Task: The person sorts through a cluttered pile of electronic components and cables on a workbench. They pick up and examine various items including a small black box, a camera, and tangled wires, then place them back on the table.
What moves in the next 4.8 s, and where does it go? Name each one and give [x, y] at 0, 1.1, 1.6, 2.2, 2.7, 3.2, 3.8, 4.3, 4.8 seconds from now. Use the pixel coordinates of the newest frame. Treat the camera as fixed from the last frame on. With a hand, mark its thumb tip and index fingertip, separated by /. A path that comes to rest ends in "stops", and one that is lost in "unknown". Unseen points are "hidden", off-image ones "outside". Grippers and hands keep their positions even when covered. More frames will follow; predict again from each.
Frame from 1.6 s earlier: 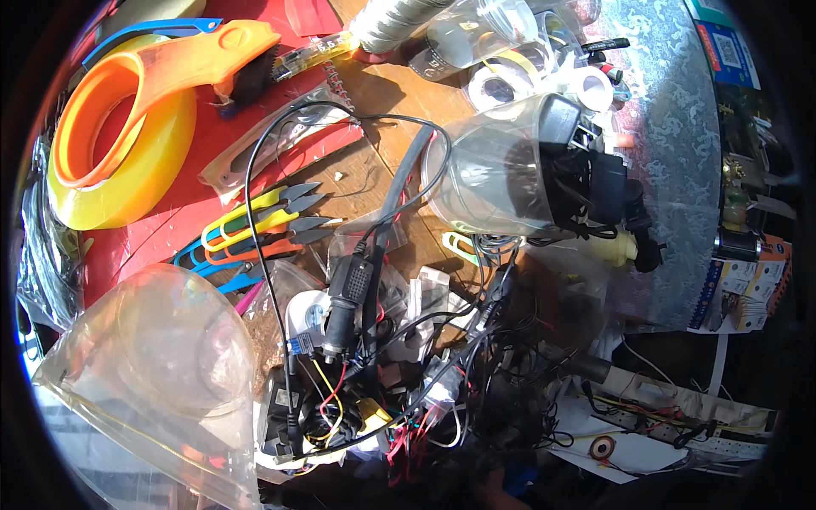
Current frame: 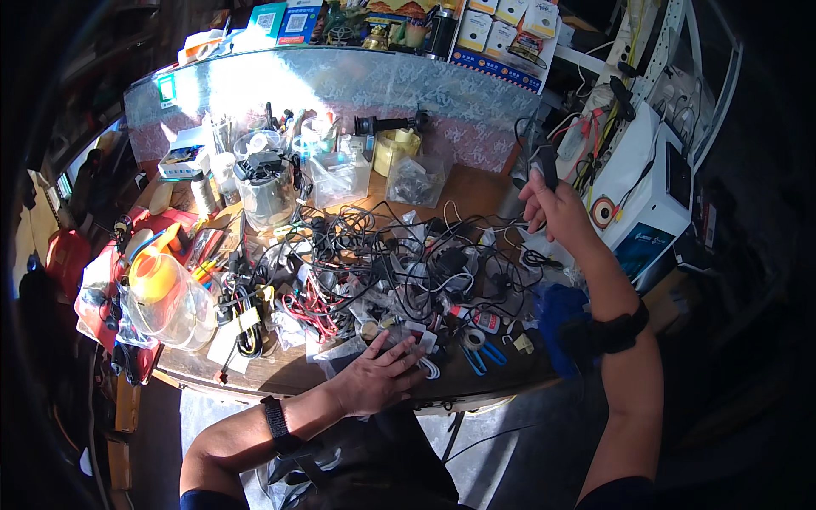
black power adapter with long tangled cable: [543, 163] [583, 168] [345, 202] [616, 82] [576, 131] [576, 147] [500, 259] [619, 194] [666, 150]
left hand: [406, 396]/[424, 372] [415, 185]/[410, 193] [383, 136]/[383, 159] [298, 46]/[306, 70] [442, 193]/[428, 161] [503, 242]/[495, 253] [451, 161]/[459, 182] [451, 230]/[443, 224] [471, 250]/[475, 235]
right hand: [536, 169]/[527, 200] [681, 147]/[668, 159] unknown

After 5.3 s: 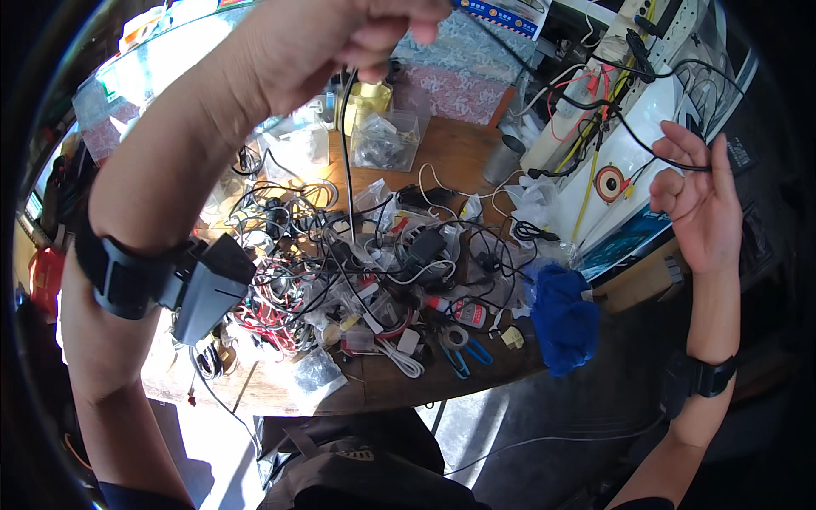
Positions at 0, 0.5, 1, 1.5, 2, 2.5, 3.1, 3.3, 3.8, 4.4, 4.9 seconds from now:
black power adapter with long tangled cable: [695, 163] [621, 81] [645, 31] [671, 41] [448, 182] [555, 115] [432, 181] [385, 210] [468, 112] [686, 90] [689, 134]
left hand: [430, 3]/[412, 41] [562, 13]/outside [264, 29]/[252, 39] outside [454, 99]/[441, 82] [325, 48]/[307, 71] [361, 82]/[344, 82] [387, 83]/[375, 82] [388, 75]/[383, 70] [366, 215]/[356, 215] [232, 53]/[215, 74]
right hand: [721, 140]/[664, 126] [597, 74]/[583, 17] [674, 64]/[653, 60] [697, 101]/[687, 105] [465, 136]/[450, 87] [614, 39]/[598, 57] [404, 103]/[396, 116] [332, 144]/[342, 148] [478, 48]/[461, 75] unknown

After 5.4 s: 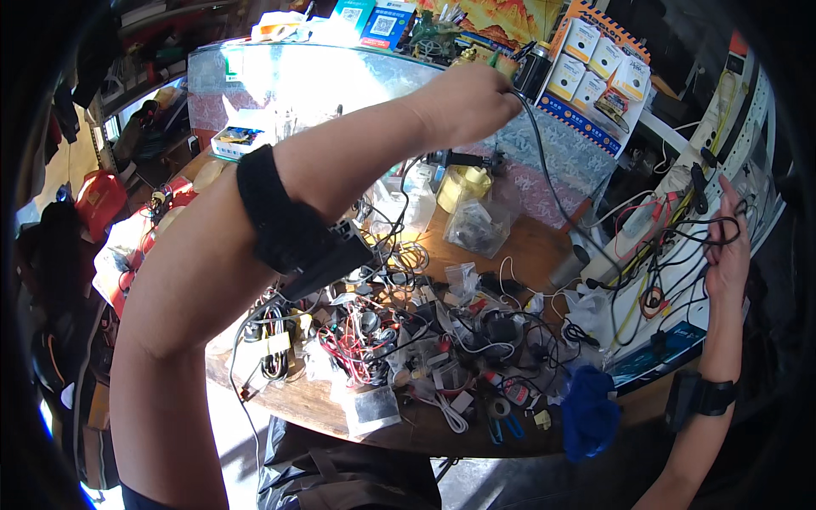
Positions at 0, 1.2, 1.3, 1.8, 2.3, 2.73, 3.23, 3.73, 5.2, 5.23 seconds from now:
black power adapter with long tangled cable: [676, 255] [681, 271] [675, 263] [574, 267] [588, 278] [620, 282] [643, 311] [608, 311] [672, 283] [671, 284]
left hand: [518, 105]/[499, 118] [400, 60]/[393, 93] [429, 68]/[418, 103] [574, 198]/[554, 186] [581, 223]/[569, 203] [620, 249]/[598, 257] [614, 205]/[579, 249] [626, 317]/[612, 311] [615, 267]/[593, 294] [610, 258]/[589, 287]
right hand: [725, 205]/[719, 185] [738, 232]/[732, 236] [725, 221]/[718, 225] [591, 183]/[578, 197] [604, 215]/[585, 211] [644, 212]/[630, 217] [664, 228]/[655, 251] [635, 248]/[633, 263] [671, 296]/[673, 302] [669, 299]/[671, 307]

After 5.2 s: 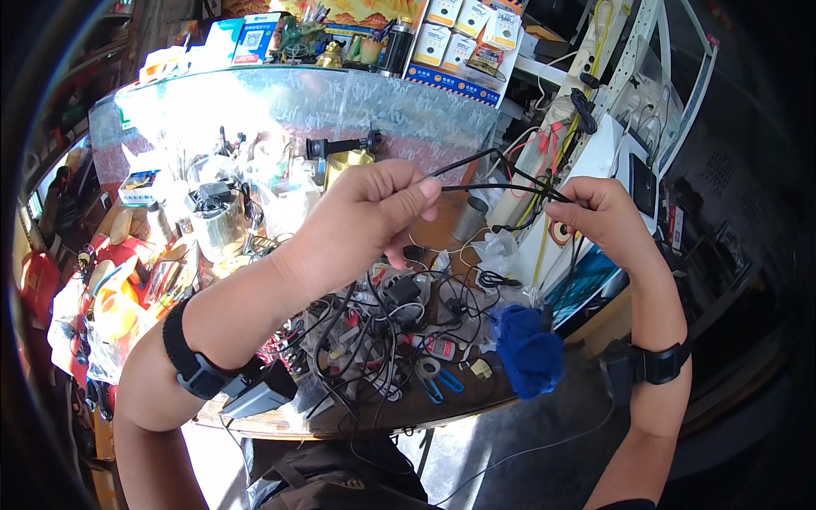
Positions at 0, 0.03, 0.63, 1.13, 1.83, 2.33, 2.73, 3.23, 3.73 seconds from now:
black power adapter with long tangled cable: [535, 189] [535, 191] [549, 204] [523, 224] [529, 294] [480, 298] [395, 325] [374, 347] [340, 343]
left hand: [444, 186]/[435, 219] [435, 179]/[429, 214] [346, 173]/[359, 200] [325, 161]/[343, 177] [447, 265]/[437, 257] [387, 175]/[359, 189] [455, 180]/[442, 182] [471, 188]/[467, 187] [469, 206]/[476, 206]
right hand: [549, 206]/[557, 213] [550, 210]/[558, 218] [586, 217]/[572, 231] [550, 255]/[536, 253] [511, 256]/[482, 251] [521, 297]/[505, 281] [464, 345]/[464, 308] [421, 363]/[415, 341] [429, 227]/[423, 214]

